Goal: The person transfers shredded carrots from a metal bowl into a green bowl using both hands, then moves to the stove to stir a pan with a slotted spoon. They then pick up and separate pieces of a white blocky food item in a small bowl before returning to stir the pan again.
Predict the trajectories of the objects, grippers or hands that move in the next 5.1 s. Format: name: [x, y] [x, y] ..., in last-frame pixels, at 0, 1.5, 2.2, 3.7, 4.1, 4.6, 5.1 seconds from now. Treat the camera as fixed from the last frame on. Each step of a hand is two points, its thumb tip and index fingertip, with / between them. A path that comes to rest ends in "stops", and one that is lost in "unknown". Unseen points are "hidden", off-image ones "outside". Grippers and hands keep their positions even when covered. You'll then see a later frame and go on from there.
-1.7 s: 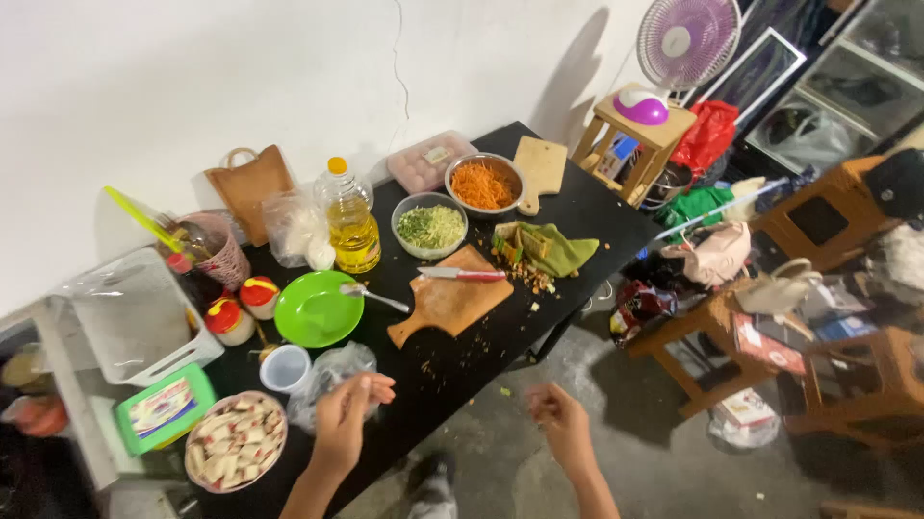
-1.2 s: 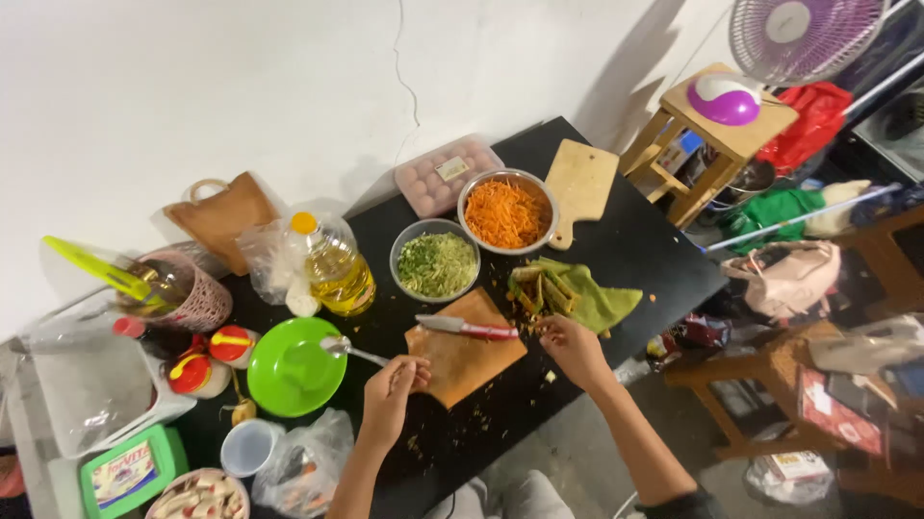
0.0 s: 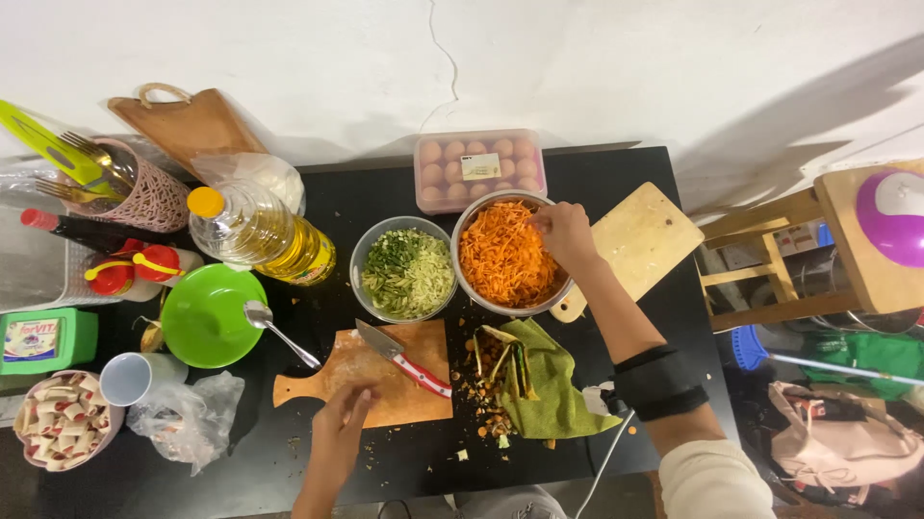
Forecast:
green plastic bowl: [214, 316] [214, 316] [214, 316] [188, 374] [157, 403] [303, 397] [371, 406]
metal spoon: [280, 333] [280, 333] [280, 333] [309, 298] [288, 298] [292, 310] [292, 310]
left hand: [366, 391]/[373, 383] [385, 360]/[392, 349] [245, 334]/[252, 331] [223, 394]/[225, 363] [214, 414]/[214, 380] [308, 398]/[317, 366] [362, 393]/[368, 369]
right hand: [542, 227]/[530, 224] [555, 246]/[549, 237] [468, 294]/[467, 291] [346, 308]/[347, 306] [326, 320]/[334, 308] [425, 357]/[432, 349] [548, 274]/[557, 261]

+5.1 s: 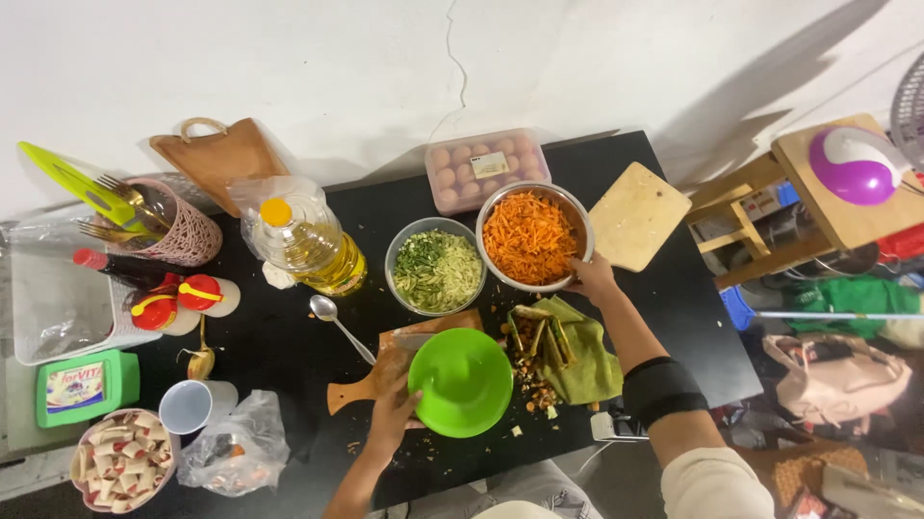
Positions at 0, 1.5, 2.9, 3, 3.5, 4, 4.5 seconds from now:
green plastic bowl: [459, 382] [429, 407] stops
metal mixing bowl: [534, 236] [459, 310] [451, 335] [454, 331] [482, 300] [515, 295] [542, 289]
bunch of shredded carrots: [528, 236] [458, 320] [448, 349] [450, 345] [475, 307] [496, 305] [523, 299]
left hand: [420, 392]/[419, 370] [403, 363]/[400, 342] [400, 364]/[387, 337] [403, 370]/[388, 339] [381, 367]/[374, 341] [384, 364]/[393, 343] [383, 350]/[381, 341]
right hand: [571, 260]/[575, 248] [523, 335]/[506, 283] [516, 353]/[499, 307] [517, 351]/[506, 300] [536, 323]/[541, 288] [555, 334]/[558, 301] [582, 331]/[588, 303]

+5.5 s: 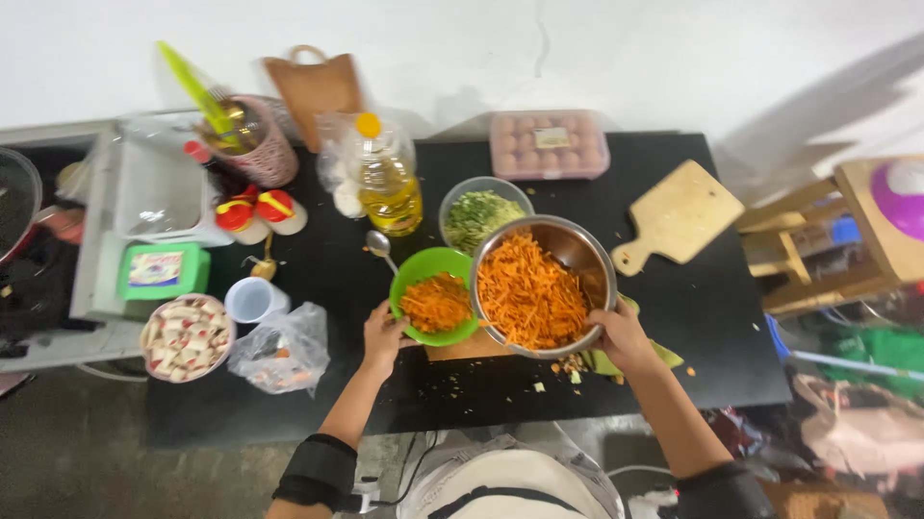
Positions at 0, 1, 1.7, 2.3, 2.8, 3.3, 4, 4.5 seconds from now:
green plastic bowl: [436, 296] [345, 268] stops
metal mixing bowl: [543, 285] [462, 299] stops
bunch of shredded carrots: [530, 293] [430, 312] [461, 297] [466, 298] [469, 300] [458, 302] [454, 295] [448, 302]
left hand: [408, 317]/[401, 297] [429, 349]/[399, 291] [457, 352]/[440, 273] [450, 316]/[448, 272] [456, 300]/[446, 273] [441, 329]/[440, 286] [437, 299]/[439, 282] [409, 292]/[399, 279]
right hand: [590, 317]/[588, 294] [452, 357]/[450, 282] [466, 290]/[470, 263] [483, 318]/[477, 268] [492, 288]/[482, 269] [485, 320]/[467, 280] [475, 316]/[455, 257] [470, 339]/[433, 288]

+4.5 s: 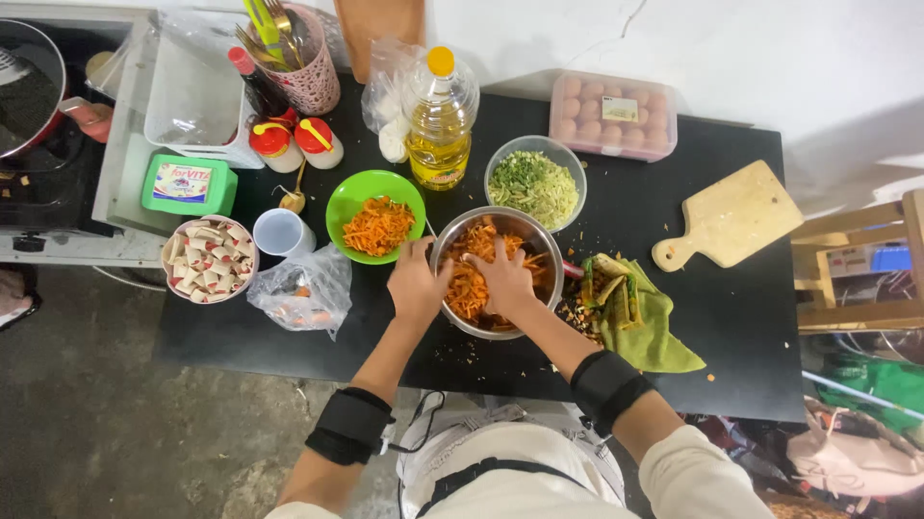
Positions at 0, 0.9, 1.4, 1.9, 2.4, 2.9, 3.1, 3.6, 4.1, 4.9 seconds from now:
bunch of shredded carrots: [482, 274] [484, 273] [483, 266] [467, 263] [478, 255] stops
left hand: [444, 257]/[435, 242] [427, 274]/[426, 266] [455, 288]/[439, 249] [387, 270]/[374, 243] [318, 276]/[308, 255] [335, 272]/[323, 247] [342, 269]/[332, 244] [394, 264]/[387, 245] [380, 249]/[377, 245] [439, 257]/[440, 243]
right hand: [494, 313]/[465, 255] [504, 288]/[502, 230] [500, 289]/[503, 227] [472, 278]/[464, 216] [377, 235]/[352, 199] [379, 251]/[357, 202] [381, 239]/[359, 197] [387, 198]/[376, 201] [439, 219]/[428, 215] [512, 269]/[515, 245]

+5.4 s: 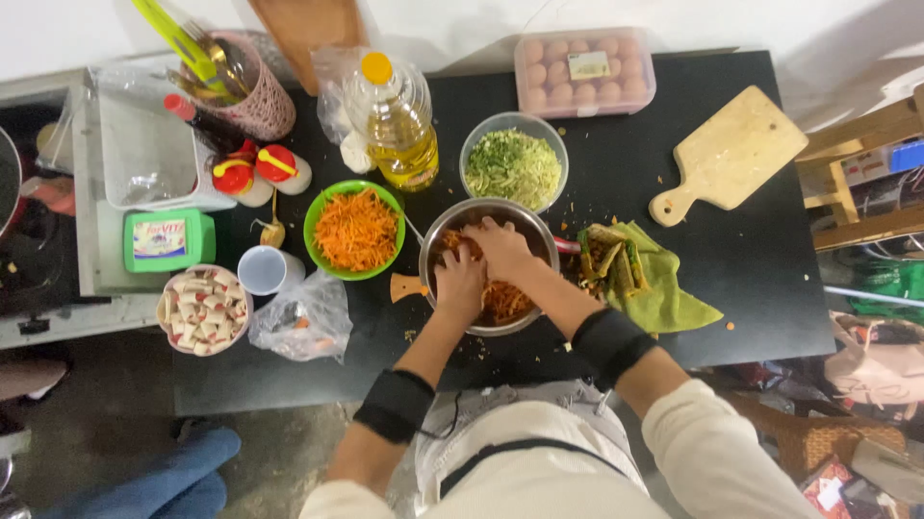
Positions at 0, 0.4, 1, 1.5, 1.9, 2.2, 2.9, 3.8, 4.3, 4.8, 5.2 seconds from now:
bunch of shredded carrots: [491, 281] [487, 261] [476, 254] [460, 259] [467, 258] [455, 245] [345, 222] [377, 189] [475, 265] stops
left hand: [475, 294]/[479, 257] [472, 267]/[465, 232] [456, 250]/[445, 220] [443, 242]/[443, 223] [453, 239]/[453, 223] [441, 228]/[442, 219] [344, 224]/[324, 195] [359, 194]/[347, 171] [452, 263]/[452, 223] [408, 291]/[422, 286] [443, 275]/[447, 272]
right hand: [489, 269]/[466, 230] [502, 255]/[491, 228] [501, 258]/[492, 237] [486, 259]/[484, 239] [493, 260]/[494, 238] [480, 251]/[483, 231] [356, 230]/[359, 204] [384, 206]/[391, 178] [500, 260]/[502, 231] [493, 263]/[499, 224] [509, 240]/[486, 224]

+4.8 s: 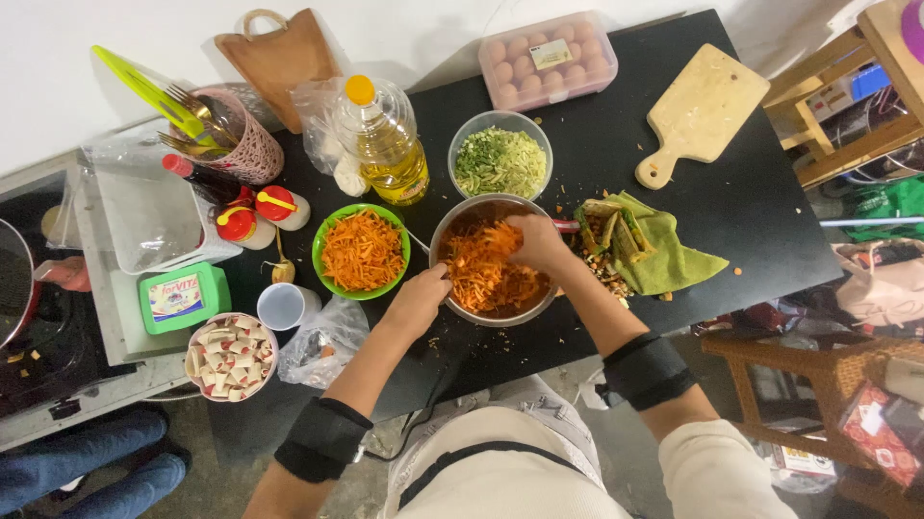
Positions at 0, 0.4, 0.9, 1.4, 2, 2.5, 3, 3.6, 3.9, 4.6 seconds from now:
metal mixing bowl: [495, 259] [495, 259] [493, 266] [537, 270] [626, 140] [613, 131] stops
bunch of shredded carrots: [487, 259] [492, 263] [485, 269] [527, 278] [610, 148] [603, 140] stops
left hand: [433, 299]/[446, 291] [464, 277]/[467, 274] [438, 276]/[427, 252] [485, 282]/[479, 258] [591, 172]/[576, 152] [542, 210]/[545, 209] [523, 250]/[527, 251] [426, 255]/[434, 266] [336, 271]/[350, 290] [219, 326]/[232, 336]
right hand: [507, 257]/[506, 219] [522, 231]/[497, 220] [525, 253]/[521, 240] [575, 259]/[568, 243] [648, 167]/[651, 153] [630, 174]/[632, 182] [613, 230]/[629, 201] [548, 254]/[554, 250] [479, 267]/[481, 257] [412, 341]/[421, 343]

